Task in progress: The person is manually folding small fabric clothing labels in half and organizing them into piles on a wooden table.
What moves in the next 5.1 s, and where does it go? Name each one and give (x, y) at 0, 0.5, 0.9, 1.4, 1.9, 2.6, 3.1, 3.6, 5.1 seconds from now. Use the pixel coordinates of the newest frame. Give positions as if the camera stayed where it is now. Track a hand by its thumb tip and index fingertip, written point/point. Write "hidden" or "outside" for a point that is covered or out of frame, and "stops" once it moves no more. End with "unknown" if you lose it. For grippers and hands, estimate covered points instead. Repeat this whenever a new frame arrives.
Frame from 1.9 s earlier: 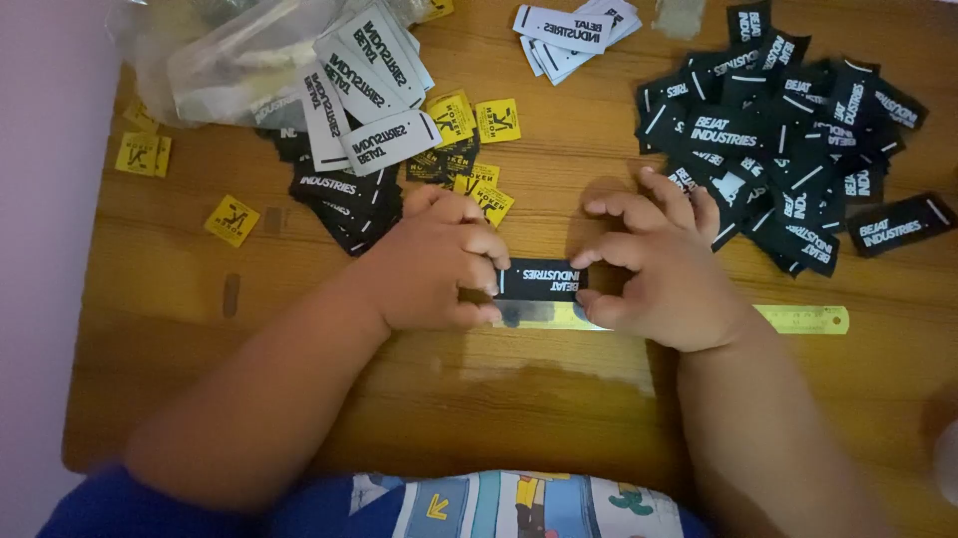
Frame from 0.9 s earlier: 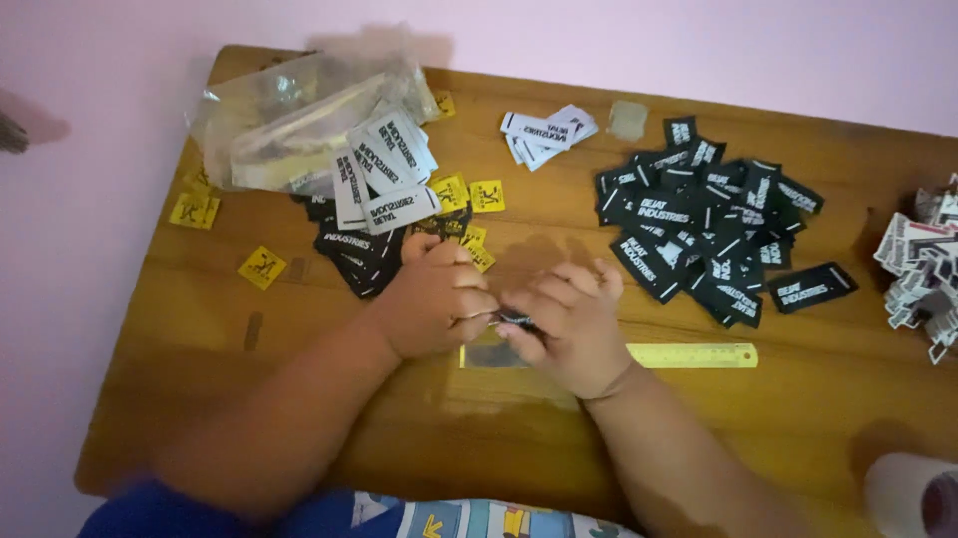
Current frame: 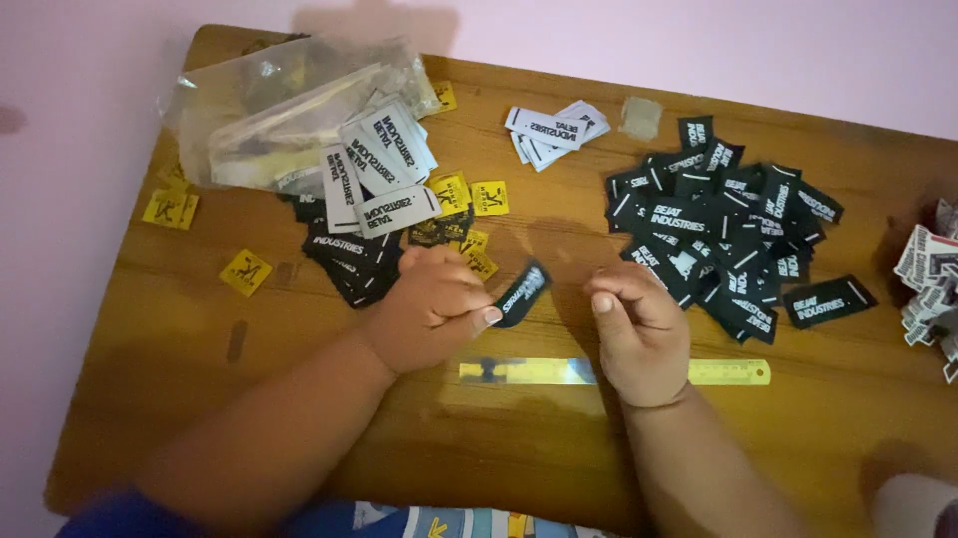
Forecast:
black fabric label with white lettering: (519, 294) (536, 321) (512, 348) (519, 334) (520, 337) (515, 338) (528, 307) (522, 326) (511, 322)
left hand: (493, 311)/(496, 318) (505, 333)/(510, 338) (512, 338)/(509, 340) (508, 324)/(505, 339) (501, 321)/(505, 326) (497, 319)/(501, 323) (507, 324)/(512, 298) (518, 330)/(509, 333) (489, 294)/(493, 296)
right hand: (601, 297)/(592, 284) (548, 314)/(547, 321) (520, 339)/(514, 332) (525, 332)/(525, 322) (533, 331)/(530, 317) (529, 332)/(530, 336) (548, 323)/(547, 324) (537, 331)/(532, 319) (532, 325)/(531, 322)

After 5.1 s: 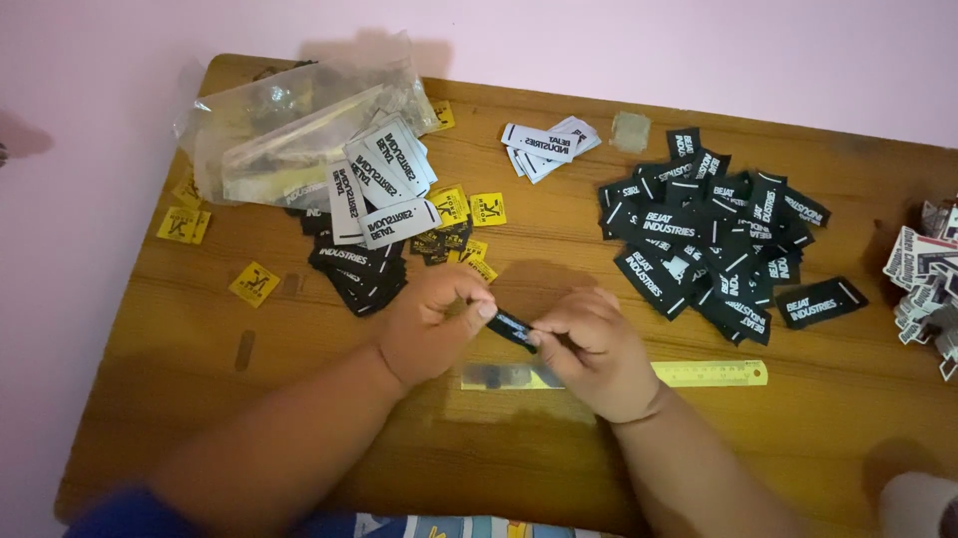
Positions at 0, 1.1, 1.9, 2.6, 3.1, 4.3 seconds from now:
left hand: (490, 301)/(494, 304) (507, 325)/(509, 325) (502, 314)/(496, 324) (513, 328)/(508, 338) (492, 308)/(491, 330) (504, 328)/(510, 329)
right hand: (533, 332)/(532, 328) (529, 336)/(534, 332) (529, 336)/(537, 337) (529, 341)/(533, 334) (530, 341)/(535, 352) (517, 350)/(520, 341)

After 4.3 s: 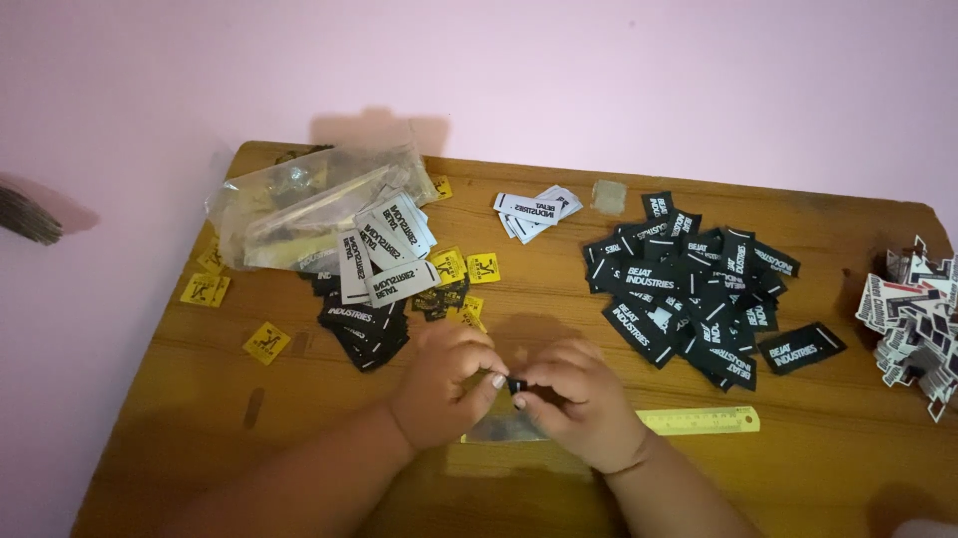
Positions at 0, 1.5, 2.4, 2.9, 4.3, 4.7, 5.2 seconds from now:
black fabric label with white lettering: (516, 386) (524, 381) (511, 362) (507, 385) (513, 388) (518, 375) (510, 359)
left hand: (499, 377)/(505, 379) (504, 387)/(500, 396) (482, 348)/(473, 371) (498, 384)/(510, 375) (513, 396)/(508, 392) (500, 376)/(498, 387) (473, 355)/(471, 371)
right hand: (511, 398)/(515, 390) (531, 381)/(526, 367) (530, 373)/(533, 366) (513, 390)/(514, 387) (520, 387)/(516, 392) (522, 381)/(526, 376) (536, 370)/(537, 375)

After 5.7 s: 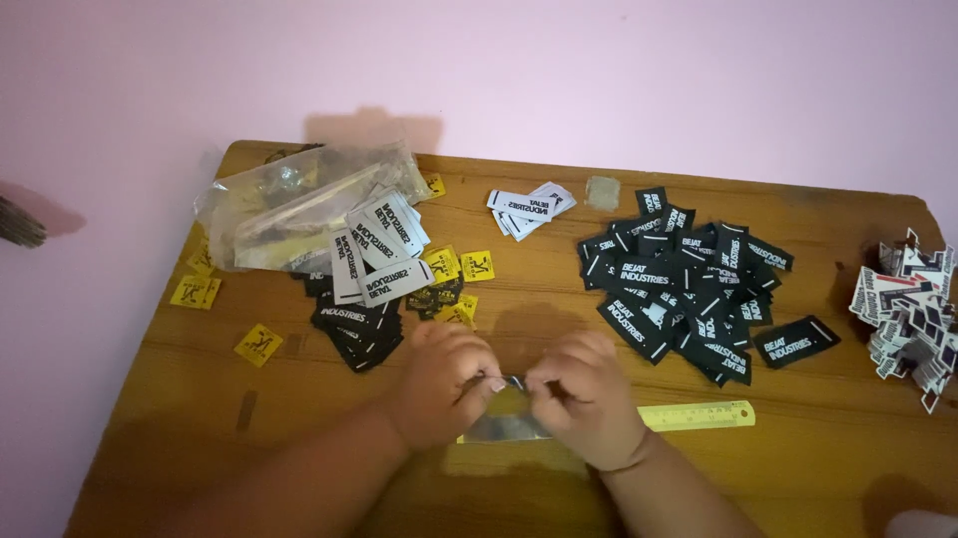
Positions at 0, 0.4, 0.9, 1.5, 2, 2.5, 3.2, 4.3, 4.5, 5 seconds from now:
black fabric label with white lettering: (513, 383) (510, 384) (506, 371) (513, 399) (510, 395) (500, 360) (507, 370) (506, 382) (512, 377) (508, 389)
left hand: (496, 379)/(494, 388) (494, 388)/(493, 391) (498, 383)/(491, 391) (507, 395)/(510, 394) (510, 401)/(505, 388) (468, 347)/(467, 367) (492, 364)/(488, 377) (498, 374)/(496, 386) (492, 372)/(489, 377) (502, 384)/(501, 398)
right hand: (534, 379)/(534, 394) (518, 386)/(521, 375) (518, 385)/(520, 388) (511, 394)/(512, 386) (515, 392)/(518, 390) (527, 372)/(531, 379) (519, 385)/(530, 359) (518, 387)/(522, 375) (526, 383)/(524, 371) (513, 388)/(512, 390)

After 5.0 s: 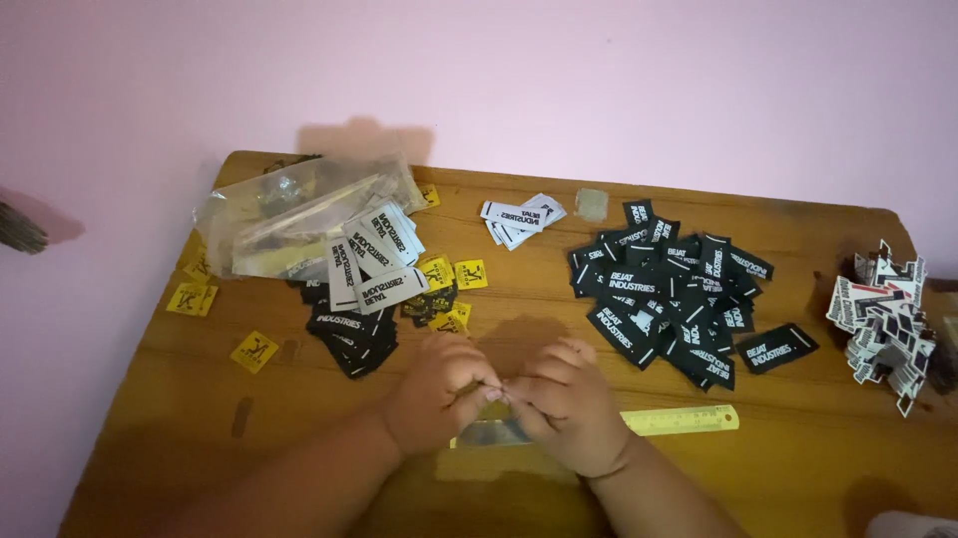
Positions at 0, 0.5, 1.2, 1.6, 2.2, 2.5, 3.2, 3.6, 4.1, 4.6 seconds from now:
black fabric label with white lettering: (501, 393) (494, 366) (505, 385) (498, 379) (495, 372) (492, 370) (506, 395) (488, 368) (499, 400) (502, 379)
left hand: (495, 388)/(494, 402) (465, 348)/(467, 365) (489, 380)/(497, 382) (484, 375)/(495, 371) (494, 394)/(494, 394) (483, 374)/(478, 387) (497, 395)/(502, 395) (454, 347)/(457, 345) (491, 394)/(504, 384) (490, 376)/(487, 391)
right hand: (506, 392)/(506, 394) (519, 378)/(521, 382) (516, 381)/(523, 389) (511, 388)/(513, 374) (503, 390)/(504, 395) (510, 387)/(511, 384) (512, 392)/(507, 391) (511, 382)/(512, 377) (509, 385)/(508, 390) (511, 391)/(511, 381)

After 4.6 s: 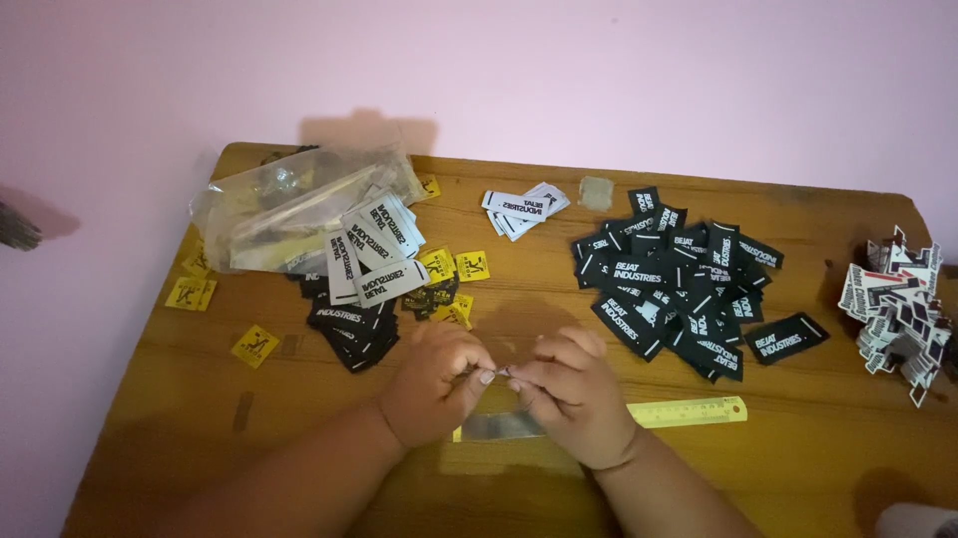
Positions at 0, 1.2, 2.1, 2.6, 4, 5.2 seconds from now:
left hand: (490, 369)/(488, 384) (491, 374)/(481, 390) (479, 365)/(472, 377) (466, 359)/(459, 369) (504, 393)/(506, 400) (453, 337)/(457, 341)
right hand: (513, 385)/(512, 374) (515, 381)/(515, 378) (513, 383)/(511, 377) (524, 372)/(527, 375) (507, 394)/(509, 393) (527, 367)/(529, 381)

